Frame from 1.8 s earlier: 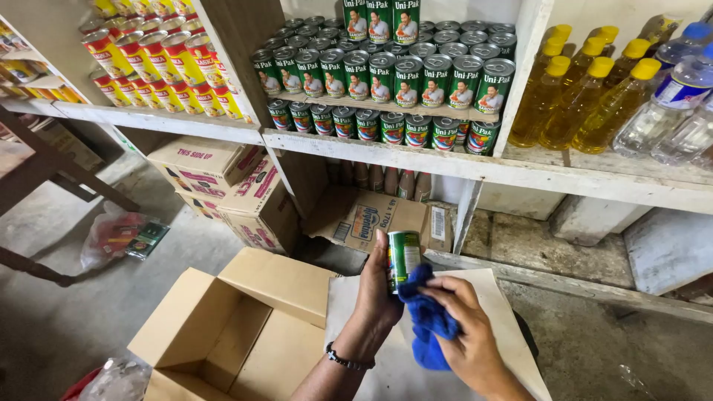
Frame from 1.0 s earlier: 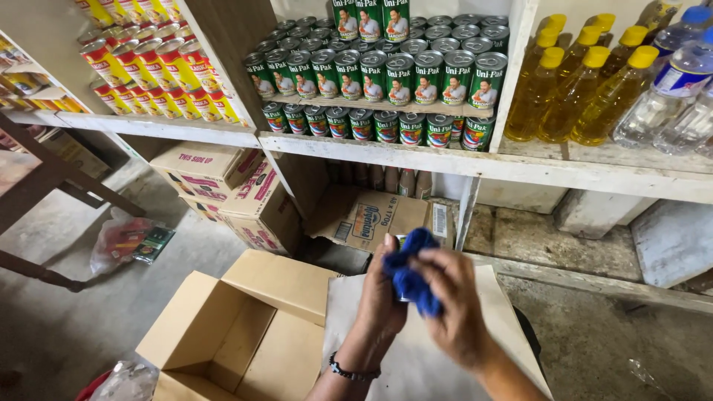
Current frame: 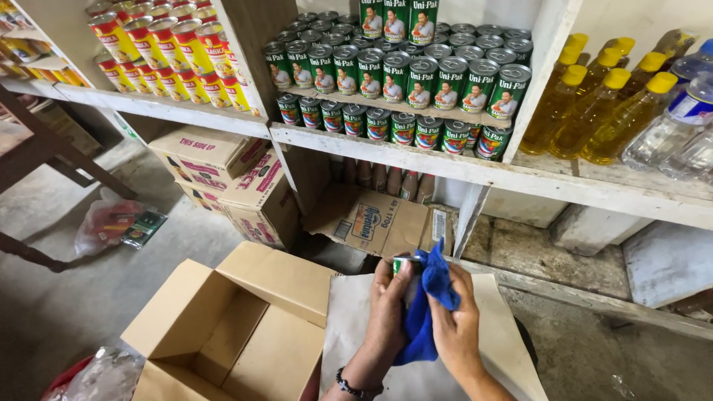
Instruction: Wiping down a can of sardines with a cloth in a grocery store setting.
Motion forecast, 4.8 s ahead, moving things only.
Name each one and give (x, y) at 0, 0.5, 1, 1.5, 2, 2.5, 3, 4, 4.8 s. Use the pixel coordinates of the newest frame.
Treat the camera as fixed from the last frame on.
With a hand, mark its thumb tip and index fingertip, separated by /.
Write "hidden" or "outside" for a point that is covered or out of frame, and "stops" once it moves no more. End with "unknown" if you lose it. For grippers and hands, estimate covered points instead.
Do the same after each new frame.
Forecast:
green Uni-Pak sardine can: (408, 281) (393, 264) (427, 277) (409, 276) (401, 272) (411, 263) (431, 263) (441, 266) (428, 274)
blue cloth: (429, 301) (442, 321) (464, 279) (410, 305) (422, 307) (462, 297) (460, 296) (461, 322) (509, 267)
left hand: (408, 268)/(412, 257) (364, 237)/(397, 237) (410, 249)/(433, 242) (388, 254)/(411, 259) (378, 248)/(406, 258) (391, 242)/(401, 239) (446, 283)/(423, 240) (454, 291)/(433, 238) (455, 296)/(440, 257)
right hand: (425, 289)/(429, 266) (456, 302)/(450, 290) (461, 274)/(467, 247) (413, 324)/(407, 294) (420, 300)/(419, 278) (466, 294)/(470, 267) (469, 279)/(475, 253) (486, 275)/(469, 256) (538, 256)/(533, 227)

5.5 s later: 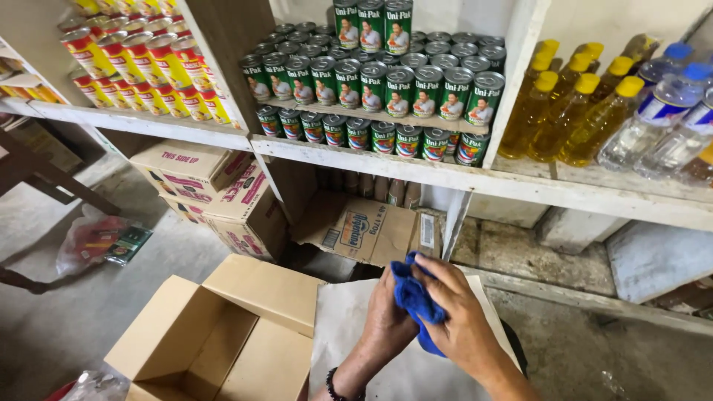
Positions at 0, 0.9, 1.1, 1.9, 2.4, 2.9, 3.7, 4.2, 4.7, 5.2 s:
green Uni-Pak sardine can: hidden (395, 286) (384, 265) (398, 276) (392, 269) (387, 273) (407, 289) (409, 294) (410, 298) (414, 297)
blue cloth: (417, 299) (427, 315) (406, 305) (420, 303) (420, 311) (418, 313) (423, 284) (400, 290) (432, 295) (436, 296)
left hand: (427, 293)/(422, 279) (381, 271)/(400, 259) (374, 256)/(390, 248) (364, 253)/(402, 265) (361, 243)/(396, 257) (352, 244)/(392, 255) (381, 257)/(416, 261) (372, 268)/(407, 254) (381, 269)/(414, 263) (378, 269)/(414, 259)
right hand: (409, 307)/(410, 271) (439, 280)/(432, 249) (397, 314)/(398, 279) (424, 270)/(414, 254) (414, 298)/(413, 272) (417, 297)/(411, 267) (412, 286)/(417, 247) (395, 302)/(395, 274) (433, 264)/(425, 241) (440, 262)/(427, 250)

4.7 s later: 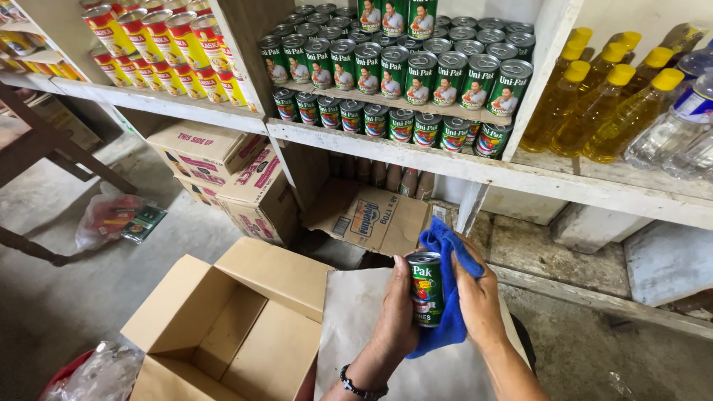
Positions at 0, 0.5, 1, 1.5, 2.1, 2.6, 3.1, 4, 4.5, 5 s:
green Uni-Pak sardine can: (426, 290) (430, 289) (430, 290) (428, 284) (434, 291) (425, 281) (427, 290) (419, 280) (421, 285) (412, 271)
blue cloth: (448, 287) (452, 289) (453, 290) (446, 293) (461, 296) (449, 307) (446, 300) (441, 303) (442, 296) (433, 304)
left hand: (397, 259)/(430, 255) (395, 259)/(431, 250) (405, 259)/(436, 253) (401, 252)/(435, 250) (403, 255)/(443, 253) (401, 248)/(428, 265) (416, 261)/(434, 270) (394, 247)/(430, 254) (402, 253)/(418, 272) (383, 237)/(413, 258)
right hand: (451, 257)/(443, 233) (458, 255)/(445, 242) (456, 260)/(445, 243) (426, 297)/(446, 248) (462, 280)/(461, 255) (441, 307)/(451, 264) (451, 270)/(450, 246) (441, 282)/(442, 260) (440, 273)/(444, 253) (431, 285)/(433, 264)

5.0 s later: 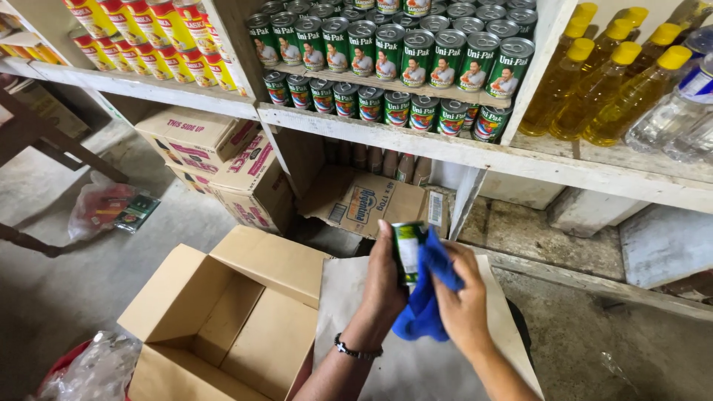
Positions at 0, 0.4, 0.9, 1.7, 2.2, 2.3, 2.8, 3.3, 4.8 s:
blue cloth: (429, 287) (423, 282) (437, 274) (435, 270) (433, 263) (428, 267) (436, 271) (434, 270) (429, 307)
left hand: (379, 221)/(409, 242) (398, 231)/(426, 235) (391, 233)/(415, 250) (388, 226)/(420, 244) (407, 218)/(399, 230) (396, 223)/(413, 245) (395, 228)/(409, 257) (396, 230)/(411, 239) (378, 228)/(409, 220)
right hand: (427, 268)/(429, 248) (413, 282)/(416, 258) (443, 239)/(441, 231) (438, 230)/(438, 221) (426, 241)/(434, 223) (422, 251)/(426, 227) (436, 244)/(432, 226) (436, 243)/(432, 225) (436, 271)/(429, 254)

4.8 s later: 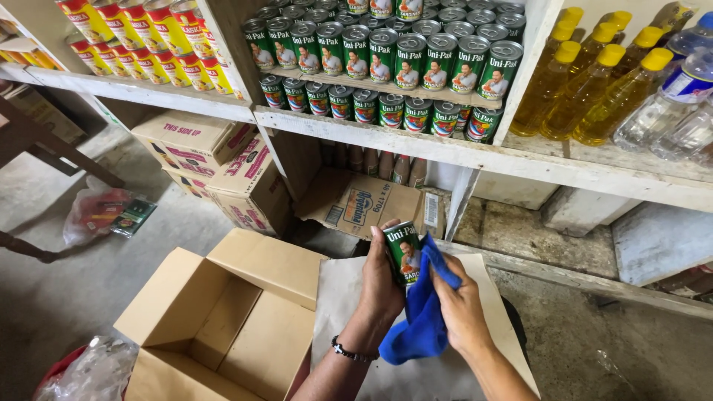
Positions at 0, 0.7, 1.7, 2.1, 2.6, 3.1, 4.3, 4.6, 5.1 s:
green Uni-Pak sardine can: (404, 254) (403, 254) (403, 250) (405, 255) (408, 257) (409, 265) (417, 277) stops
blue cloth: (423, 306) (423, 308) (432, 281) (427, 297) (422, 315) (445, 275) (437, 292) (438, 285) (432, 288)
left hand: (372, 229)/(403, 220) (370, 231)/(396, 219) (372, 235)/(386, 227) (372, 235)/(397, 222) (380, 235)/(405, 229) (381, 236)/(417, 246) (390, 249)/(415, 269) stops
right hand: (430, 271)/(423, 254) (422, 287)/(427, 262) (407, 297)/(401, 275) (420, 286)/(424, 267) (441, 278)/(433, 262) (449, 250)/(456, 227) (440, 247)/(433, 236) (435, 251)/(430, 239) (430, 252)/(424, 237)

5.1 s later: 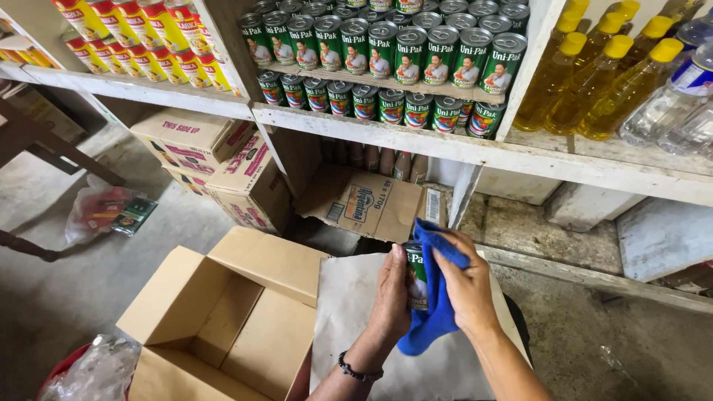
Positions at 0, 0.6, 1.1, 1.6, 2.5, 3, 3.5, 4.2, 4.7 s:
green Uni-Pak sardine can: (418, 275) (420, 276) (420, 277) (406, 261) (409, 267) (411, 273) (416, 272) (401, 261) (405, 265)
blue cloth: (436, 287) (439, 295) (439, 291) (415, 287) (425, 287) (428, 276) (434, 292) (421, 303) (423, 300)
left hand: (396, 248)/(415, 268) (392, 247)/(421, 244) (397, 247)/(426, 248) (379, 238)/(409, 240) (383, 241)/(413, 247) (387, 239)/(416, 257) (392, 241)/(420, 238) (374, 235)/(403, 231) (385, 239)/(407, 248)
right hand: (434, 251)/(427, 236) (444, 245)/(437, 236) (441, 247)/(435, 236) (408, 299)/(408, 271) (409, 309)/(407, 280) (416, 281)/(421, 256) (439, 254)/(434, 236) (412, 288)/(417, 262) (419, 288)/(423, 265)

